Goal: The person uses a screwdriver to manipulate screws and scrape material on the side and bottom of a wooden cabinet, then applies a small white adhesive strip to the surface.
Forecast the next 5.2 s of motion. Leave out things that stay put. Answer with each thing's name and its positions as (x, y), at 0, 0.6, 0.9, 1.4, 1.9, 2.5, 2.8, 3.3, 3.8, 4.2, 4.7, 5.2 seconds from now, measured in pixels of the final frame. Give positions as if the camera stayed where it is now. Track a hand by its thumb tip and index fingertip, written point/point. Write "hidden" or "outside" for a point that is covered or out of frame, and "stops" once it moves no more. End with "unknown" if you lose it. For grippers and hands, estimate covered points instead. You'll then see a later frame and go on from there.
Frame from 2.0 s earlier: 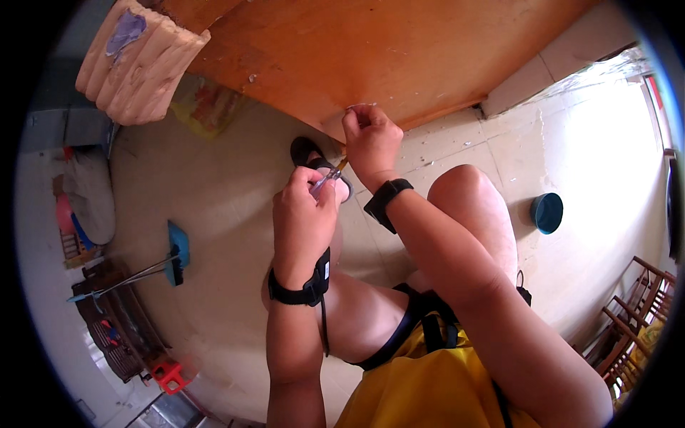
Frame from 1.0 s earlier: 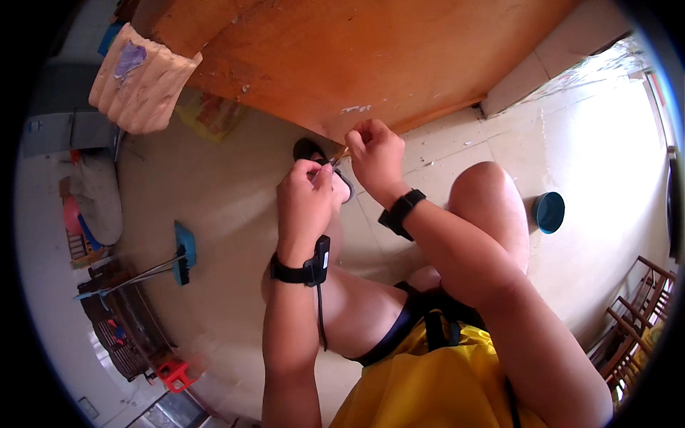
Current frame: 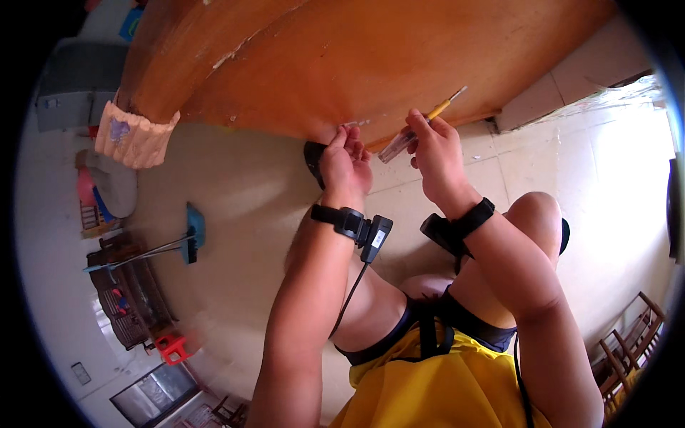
yellow screwdriver with clear handle: (422, 124) (413, 125) (413, 125) (413, 125) (392, 155) (378, 139) stops
left hand: (340, 127)/(344, 126) (340, 123)/(347, 128) (344, 123)/(347, 131) (362, 130)/(359, 133) (353, 145)/(357, 143) (359, 144)/(361, 144) (360, 145)/(360, 147) (361, 142)/(364, 139) (357, 143)/(355, 138) (357, 140)/(365, 134) (367, 128)/(376, 135) (366, 127)/(374, 136)
right hand: (412, 110)/(405, 127) (399, 116)/(395, 136) (398, 117)/(397, 137) (399, 119)/(399, 136) (390, 168)/(401, 166) (385, 152)/(382, 135) (386, 152)/(381, 134) (383, 154)/(378, 136) (386, 154)/(381, 137) (381, 152)/(376, 137) (387, 149)/(381, 136) (383, 149)/(381, 140)

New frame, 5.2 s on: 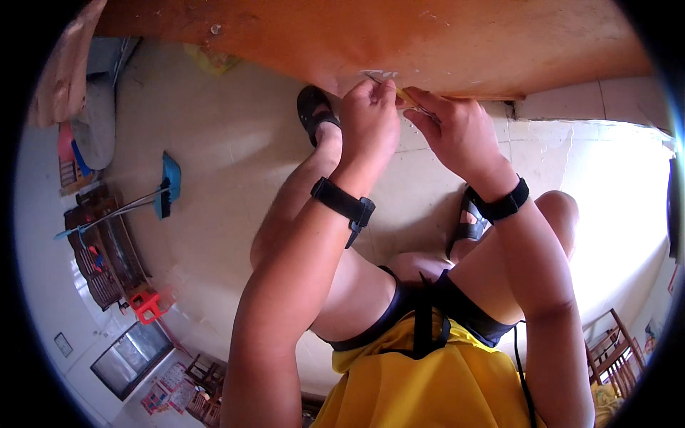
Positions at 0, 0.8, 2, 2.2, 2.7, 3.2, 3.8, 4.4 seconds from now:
yellow screwdriver with clear handle: (405, 97) (400, 99) (401, 97) (393, 100) (377, 108) (381, 107) (380, 104) (381, 100)
left hand: (391, 81)/(397, 94) (381, 81)/(391, 96) (388, 84)/(395, 97) (382, 85)/(382, 98) (372, 89)/(366, 101) (375, 84)/(369, 92) stops
right hand: (411, 110)/(409, 99) (411, 110)/(404, 98) (418, 116)/(411, 100) (402, 111)/(399, 102) (376, 112)/(370, 111) (381, 109)/(376, 105) stops

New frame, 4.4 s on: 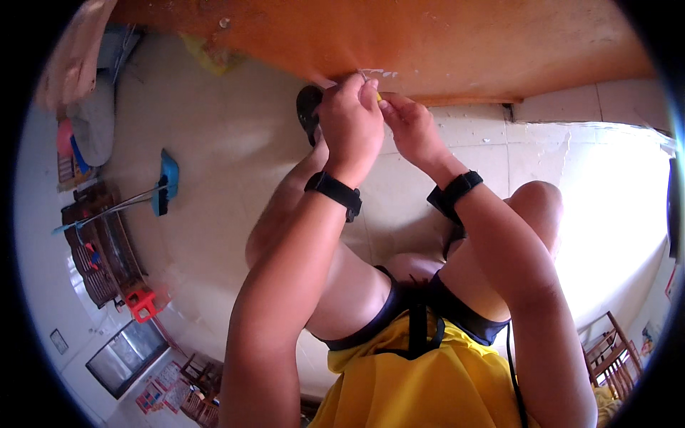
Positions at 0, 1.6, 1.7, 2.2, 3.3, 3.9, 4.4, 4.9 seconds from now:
yellow screwdriver with clear handle: (380, 101) (382, 107) (381, 109) (383, 107) (382, 104) (383, 112) (387, 113) (383, 109)
right hand: (382, 107)/(377, 104) (382, 109)/(379, 108) (382, 113)/(380, 113) (381, 111)/(378, 110) (382, 111)/(380, 111) (383, 113)/(381, 113) (384, 115)/(380, 118) (379, 112)/(373, 111)

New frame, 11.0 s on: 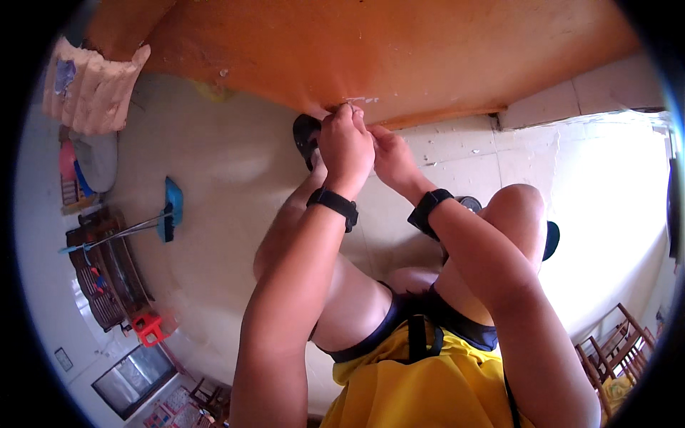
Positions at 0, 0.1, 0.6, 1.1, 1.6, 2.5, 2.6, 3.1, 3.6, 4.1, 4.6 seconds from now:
yellow screwdriver with clear handle: (370, 133) (371, 131) (373, 128) (371, 133) (371, 130) (369, 125) (368, 125) (368, 119) (369, 129) stops

